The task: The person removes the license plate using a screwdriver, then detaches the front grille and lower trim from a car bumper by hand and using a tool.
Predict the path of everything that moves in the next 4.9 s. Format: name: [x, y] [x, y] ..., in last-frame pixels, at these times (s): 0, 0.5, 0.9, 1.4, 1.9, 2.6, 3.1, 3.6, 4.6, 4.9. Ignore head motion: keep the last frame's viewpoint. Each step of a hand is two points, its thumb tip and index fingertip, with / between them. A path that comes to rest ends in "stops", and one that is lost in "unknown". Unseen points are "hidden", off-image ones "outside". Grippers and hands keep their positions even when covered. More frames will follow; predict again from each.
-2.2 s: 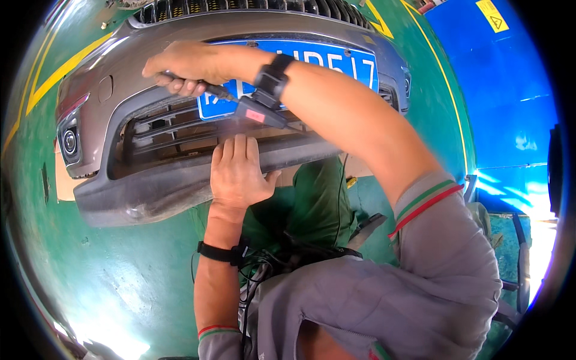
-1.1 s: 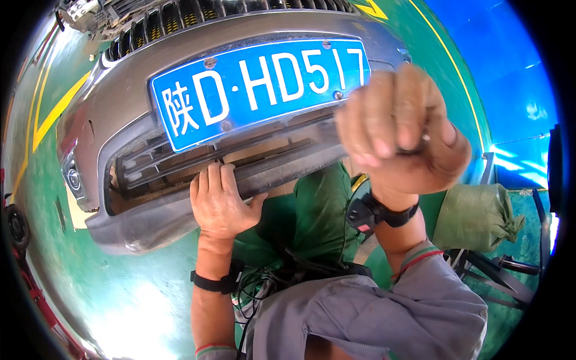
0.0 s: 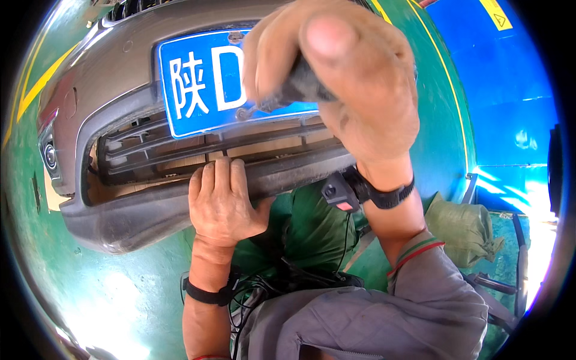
black-handled screwdriver: [297, 88] [271, 114] [258, 117] [254, 126] [256, 111] [291, 134] [288, 143] [286, 133] [281, 127] [277, 130]
left hand: [262, 197]/[243, 163] [261, 198]/[240, 160] [261, 197]/[241, 160] [262, 197]/[241, 160] [263, 197]/[242, 162] [171, 115]/[195, 117] [163, 97]/[186, 100] [172, 90]/[195, 88] [185, 91]/[201, 90] [183, 92]/[201, 88]
right hand: [330, 37]/[307, 64] [342, 67]/[346, 117] [299, 89]/[308, 121] [333, 93]/[330, 142] [338, 95]/[326, 146] [349, 106]/[331, 119] [309, 154]/[323, 139] [306, 143]/[330, 147] [327, 155]/[326, 124] [318, 152]/[307, 122]

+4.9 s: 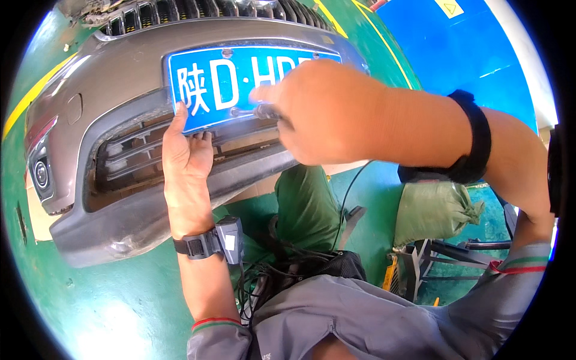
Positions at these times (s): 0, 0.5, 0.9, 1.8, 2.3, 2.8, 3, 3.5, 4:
black-handled screwdriver: [266, 112] [274, 111] [276, 112] [279, 114] [277, 113] [268, 105] [264, 108] [263, 105] [272, 103]
right hand: [297, 121]/[286, 104] [307, 121]/[303, 114] [299, 131]/[291, 110] [311, 126]/[306, 116] [314, 126]/[310, 118] [302, 117]/[295, 112] [293, 126]/[295, 127] [289, 111]/[292, 102] [296, 105]/[284, 88]

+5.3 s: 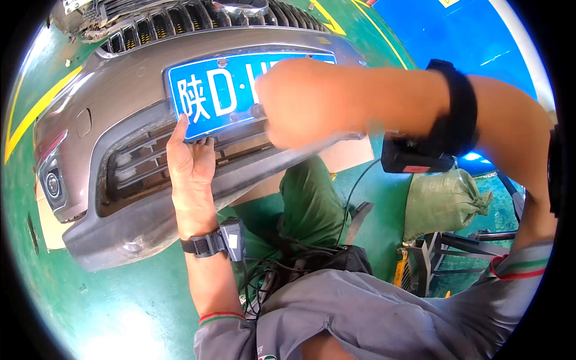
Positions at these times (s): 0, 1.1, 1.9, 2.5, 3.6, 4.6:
black-handled screwdriver: [258, 111] [261, 109] [320, 149] [323, 134] [290, 131] [268, 121]
left hand: [185, 111]/[193, 107] [179, 115]/[187, 111] [174, 119]/[185, 116] [211, 117]/[221, 119] [201, 113]/[221, 113] [205, 111]/[224, 107]
right hand: [296, 123]/[296, 120] [283, 111]/[294, 106] [336, 148]/[323, 162] [327, 147]/[322, 156] [308, 133]/[300, 131] [275, 119]/[290, 138]

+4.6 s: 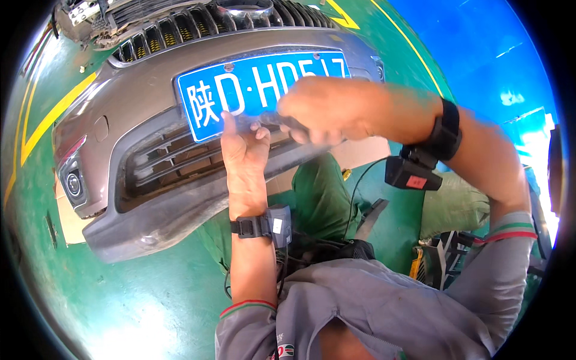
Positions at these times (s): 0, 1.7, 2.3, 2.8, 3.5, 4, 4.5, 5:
black-handled screwdriver: [277, 120] [259, 117] [259, 113] [271, 106] [278, 111] [275, 112] [275, 104] [263, 119]
left hand: [221, 109]/[239, 104] [224, 103]/[245, 91] [214, 116]/[234, 101] [225, 107]/[242, 97] [223, 108]/[241, 98] [223, 108]/[243, 97] [233, 104]/[244, 92] [224, 105]/[245, 92]
right hand: [283, 118]/[299, 137] [273, 113]/[278, 104] [284, 130]/[293, 123] [296, 123]/[299, 118] [321, 117]/[303, 99] [314, 119]/[306, 111] [275, 117]/[278, 98] [275, 135]/[273, 105]

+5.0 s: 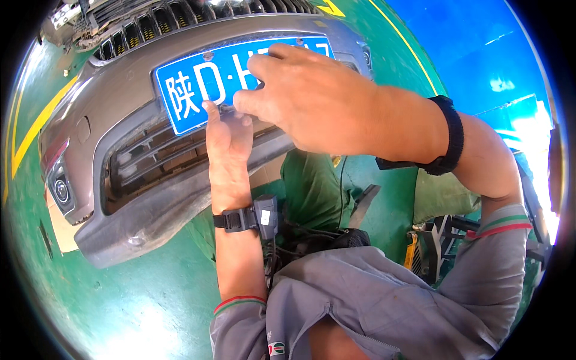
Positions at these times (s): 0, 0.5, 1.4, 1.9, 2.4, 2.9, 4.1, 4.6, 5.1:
black-handled screwdriver: [238, 107] [246, 101] [247, 95] [247, 92] [252, 93] [248, 95] [252, 104] [257, 104] [256, 101]
right hand: [252, 124]/[248, 92] [264, 103]/[250, 84] [258, 103]/[243, 88] [283, 91]/[263, 76] [278, 90]/[269, 81] [280, 98]/[264, 84] [281, 104]/[261, 95] [291, 105]/[266, 98] [287, 104]/[265, 94]

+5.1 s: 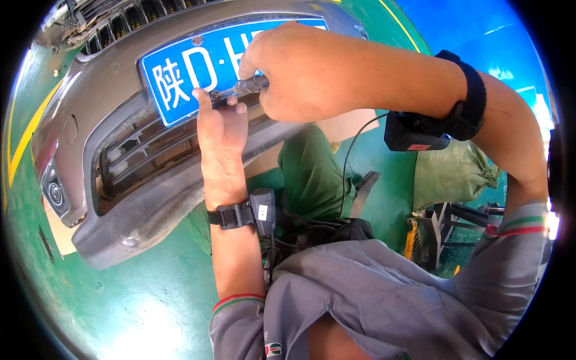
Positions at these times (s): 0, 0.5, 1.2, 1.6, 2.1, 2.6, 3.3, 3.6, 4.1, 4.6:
black-handled screwdriver: [250, 85] [251, 86] [250, 87] [234, 87] [234, 90] [237, 86] [210, 103] [217, 99] [227, 93] [236, 88]
left hand: [197, 87]/[214, 77] [196, 87]/[214, 78] [196, 87]/[213, 76] [194, 85]/[215, 73] [192, 87]/[213, 75] [189, 88]/[209, 73] [188, 94]/[208, 77] [197, 84]/[225, 64] [203, 85]/[219, 69] [200, 82]/[216, 70]
right hand: [284, 87]/[259, 77] [286, 87]/[263, 77] [285, 90]/[264, 80] [238, 81]/[247, 79] [262, 84]/[255, 77] [261, 100]/[258, 94] [282, 92]/[237, 85] [282, 109]/[280, 96] [272, 94]/[262, 85] [290, 99]/[286, 95]

